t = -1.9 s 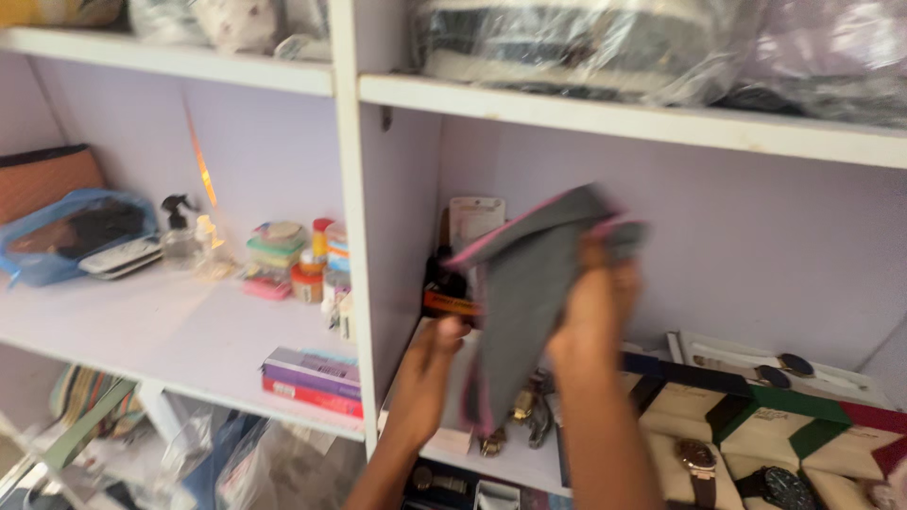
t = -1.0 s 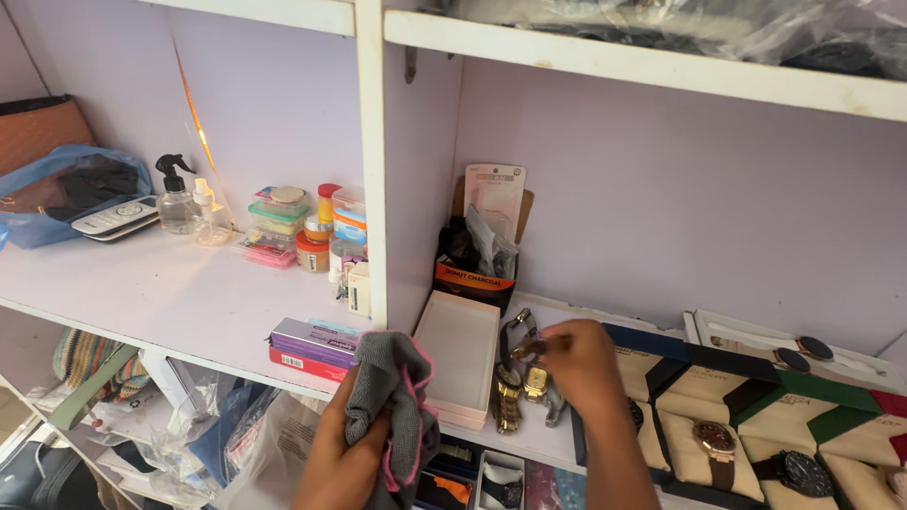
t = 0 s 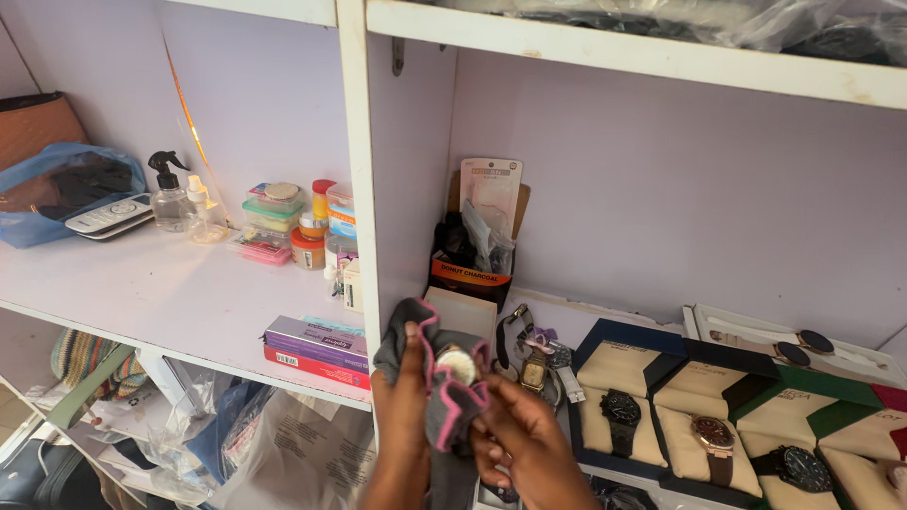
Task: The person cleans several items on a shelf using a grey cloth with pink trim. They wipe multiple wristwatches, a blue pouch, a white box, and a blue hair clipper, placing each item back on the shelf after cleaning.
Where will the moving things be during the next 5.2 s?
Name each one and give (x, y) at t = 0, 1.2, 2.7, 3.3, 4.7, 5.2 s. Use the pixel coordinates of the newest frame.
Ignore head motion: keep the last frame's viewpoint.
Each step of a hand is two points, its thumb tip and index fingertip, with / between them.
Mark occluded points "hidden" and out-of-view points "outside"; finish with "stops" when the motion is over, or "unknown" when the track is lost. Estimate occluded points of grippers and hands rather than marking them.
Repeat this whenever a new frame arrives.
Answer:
grey cloth with pink trim: (437, 390) (416, 379) (370, 409) (363, 411) (518, 364) (464, 355)
round watch with brown strap: (455, 368) (449, 397) (427, 344) stops
gold watch with rectangular face: (533, 373) (533, 373) (533, 373) hidden hidden (481, 372)
left hand: (409, 334)/(423, 356) (427, 378)/(423, 367) (314, 390)/(361, 379) (358, 397)/(357, 382) (502, 386)/(492, 325) (451, 358)/(475, 354)
right hand: (487, 405)/(471, 381) (451, 417)/(440, 417) (427, 347)/(440, 325) (520, 382)/(532, 377) (519, 406)/(519, 373) (507, 411)/(502, 377)

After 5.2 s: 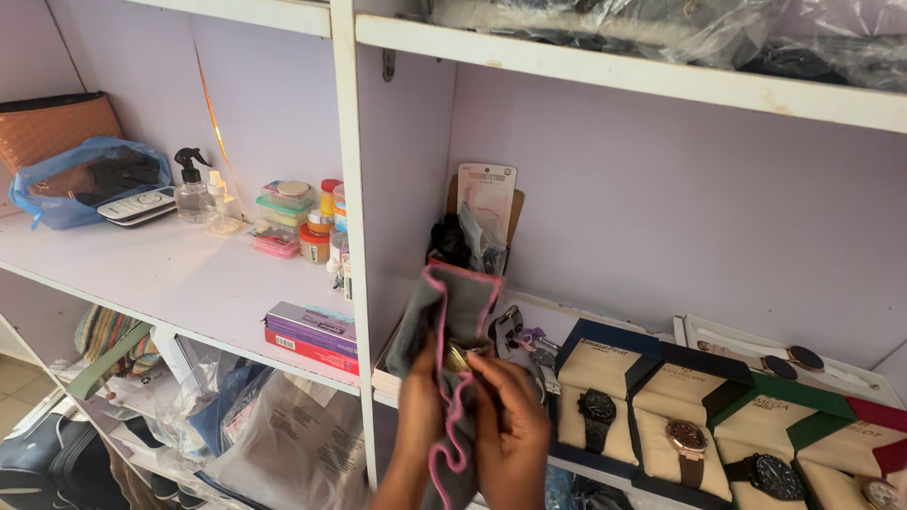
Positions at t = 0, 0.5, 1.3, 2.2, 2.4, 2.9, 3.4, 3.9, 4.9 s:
grey cloth with pink trim: (446, 340) (417, 355) (465, 354) (420, 347) (414, 353) (303, 378) (331, 376) (346, 375) (423, 359)
gold watch with rectangular face: (459, 356) (470, 373) hidden (441, 347) (438, 363) (451, 308) (422, 356) (430, 350) (430, 350)
gold watch with round face: (466, 377) (466, 377) (466, 377) (466, 377) (466, 377) (466, 377) (466, 377) (466, 377) (502, 361)
left hand: (433, 341)/(458, 341) (436, 341)/(440, 342) (483, 366)/(481, 348) (434, 330)/(439, 333) (434, 348)/(434, 343) (307, 356)/(302, 356) (343, 352)/(343, 359) (316, 352)/(340, 343) (441, 359)/(425, 336)
right hand: (478, 391)/(475, 358) (467, 387)/(470, 350) (484, 334)/(480, 301) (471, 332)/(465, 318) (477, 329)/(461, 312) (465, 292)/(465, 275) (444, 339)/(439, 327) (464, 331)/(463, 316) (495, 384)/(515, 356)

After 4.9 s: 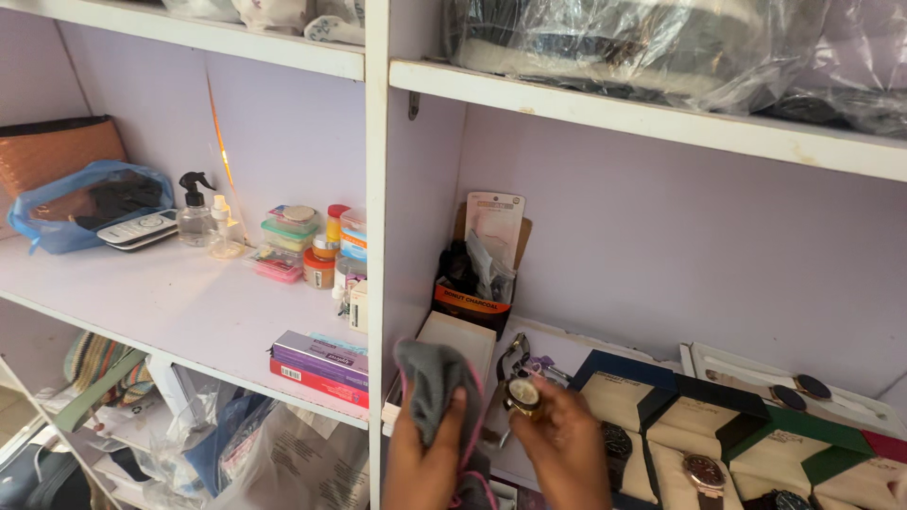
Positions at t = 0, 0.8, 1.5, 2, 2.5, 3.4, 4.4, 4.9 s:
grey cloth with pink trim: (439, 390) (488, 370) (487, 434) outside outside outside outside outside
gold watch with round face: (523, 394) (531, 432) hidden hidden hidden outside outside outside
left hand: (459, 391)/(439, 365) (490, 363)/(489, 377) (430, 468)/(460, 493) outside/(271, 488) outside outside outside/(25, 480) outside
right hand: (510, 414)/(528, 385) (514, 457)/(541, 413) (526, 434)/(508, 411) (316, 498)/(325, 469) outside (139, 496)/(119, 508) outside outside

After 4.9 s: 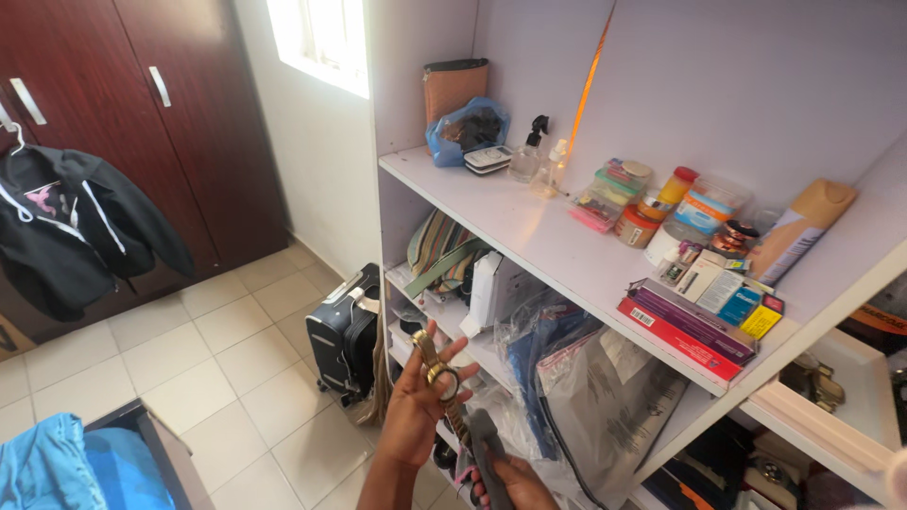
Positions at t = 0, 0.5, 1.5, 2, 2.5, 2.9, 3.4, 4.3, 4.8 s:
grey cloth with pink trim: (486, 450) (509, 453) outside outside outside outside outside outside outside
gold watch with round face: (444, 382) (512, 400) (637, 457) outside outside outside (833, 402) (815, 398) (815, 398)
blue-faced watch with black strap: (899, 388) (899, 388) (899, 388) (899, 388) (899, 388) (899, 388) (899, 388) (902, 387) outside
left hand: (449, 376)/(433, 326) (500, 424)/(527, 388) (637, 433)/(643, 421) outside outside outside (865, 391)/(810, 381) (837, 356)/(844, 364) outside
right hand: (487, 449)/(476, 470) (524, 402)/(489, 396) (642, 474)/(618, 468) outside outside/(903, 425) outside outside (885, 396)/(886, 402) outside

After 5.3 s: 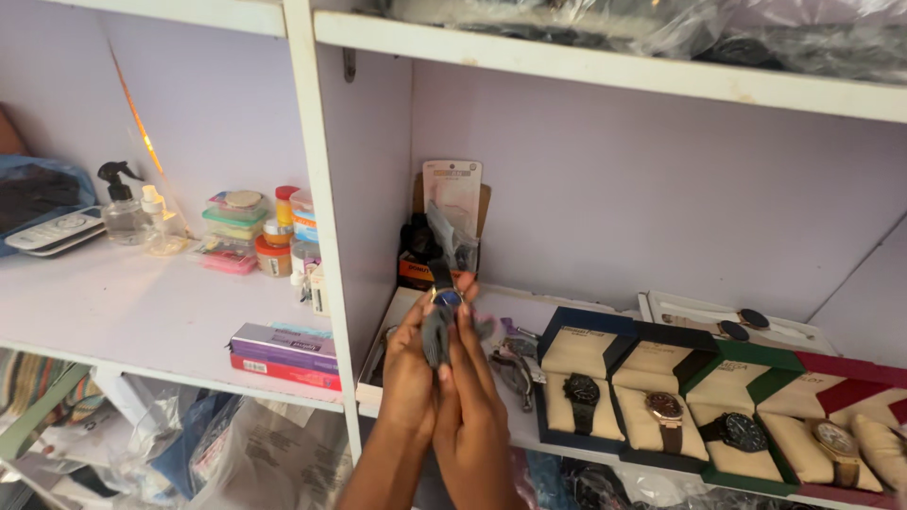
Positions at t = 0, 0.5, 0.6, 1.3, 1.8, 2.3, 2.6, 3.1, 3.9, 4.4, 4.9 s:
grey cloth with pink trim: (439, 340) (460, 435) (476, 450) (505, 414) (524, 406) (491, 380) (475, 380) (474, 385) (571, 388) (610, 443) (588, 431)
blue-faced watch with black strap: (448, 297) (427, 294) (411, 285) (457, 330) (424, 295) (471, 267) (476, 275) (442, 310) (443, 321) stops
silver watch with black dial: hidden hidden hidden hidden hidden hidden hidden hidden hidden (519, 360) (511, 306)
left hand: (431, 314)/(456, 290) (409, 293)/(449, 287) (399, 284)/(441, 286) (461, 329)/(463, 339) (425, 288)/(437, 301) (464, 263)/(471, 256) (425, 268)/(428, 274) (424, 309)/(427, 292) (479, 319)/(482, 309) (540, 358)/(523, 355) (525, 329)/(523, 320)
right hand: (446, 368)/(453, 323) (450, 405)/(449, 411) (469, 408)/(466, 415) (509, 303)/(512, 285) (527, 280)/(531, 260) (469, 262)/(461, 276) (476, 265)/(475, 274) (439, 301)/(452, 313) (561, 315)/(554, 327) (618, 349)/(607, 367) (636, 357)/(635, 342)

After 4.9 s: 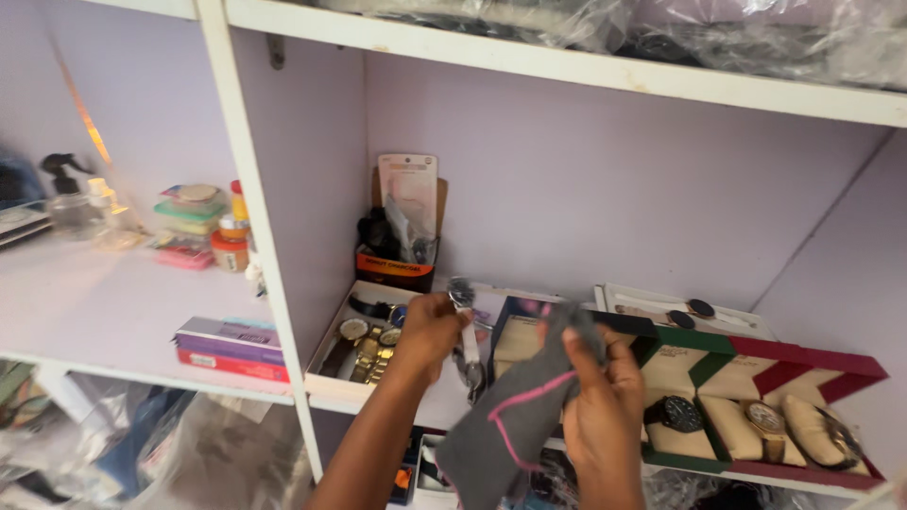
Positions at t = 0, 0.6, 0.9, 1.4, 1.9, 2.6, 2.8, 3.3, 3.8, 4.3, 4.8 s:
grey cloth with pink trim: (522, 411) (402, 395) (419, 424) (383, 359) (355, 343) (395, 354) (431, 377) (445, 353) (455, 357) (499, 394) (476, 439)
silver watch with black dial: (461, 295) (371, 351) (386, 358) (363, 342) (340, 326) (358, 272) (338, 261) (363, 267) (361, 280) (360, 289) hidden
left hand: (474, 317)/(473, 308) (376, 375)/(393, 360) (383, 381)/(403, 363) (362, 396)/(365, 363) (331, 370)/(323, 346) (351, 291)/(369, 286) (326, 281)/(337, 273) (356, 285)/(358, 283) (391, 268)/(390, 258) (405, 275)/(402, 273) (393, 277)/(397, 278)
right hand: (567, 338)/(569, 325) (398, 412)/(403, 376) (410, 421)/(409, 422) (388, 369)/(365, 370) (355, 361)/(327, 365) (383, 339)/(374, 355) (424, 302)/(423, 316) (437, 283)/(440, 286) (463, 287)/(473, 270) (525, 332)/(500, 317) (450, 377)/(479, 378)

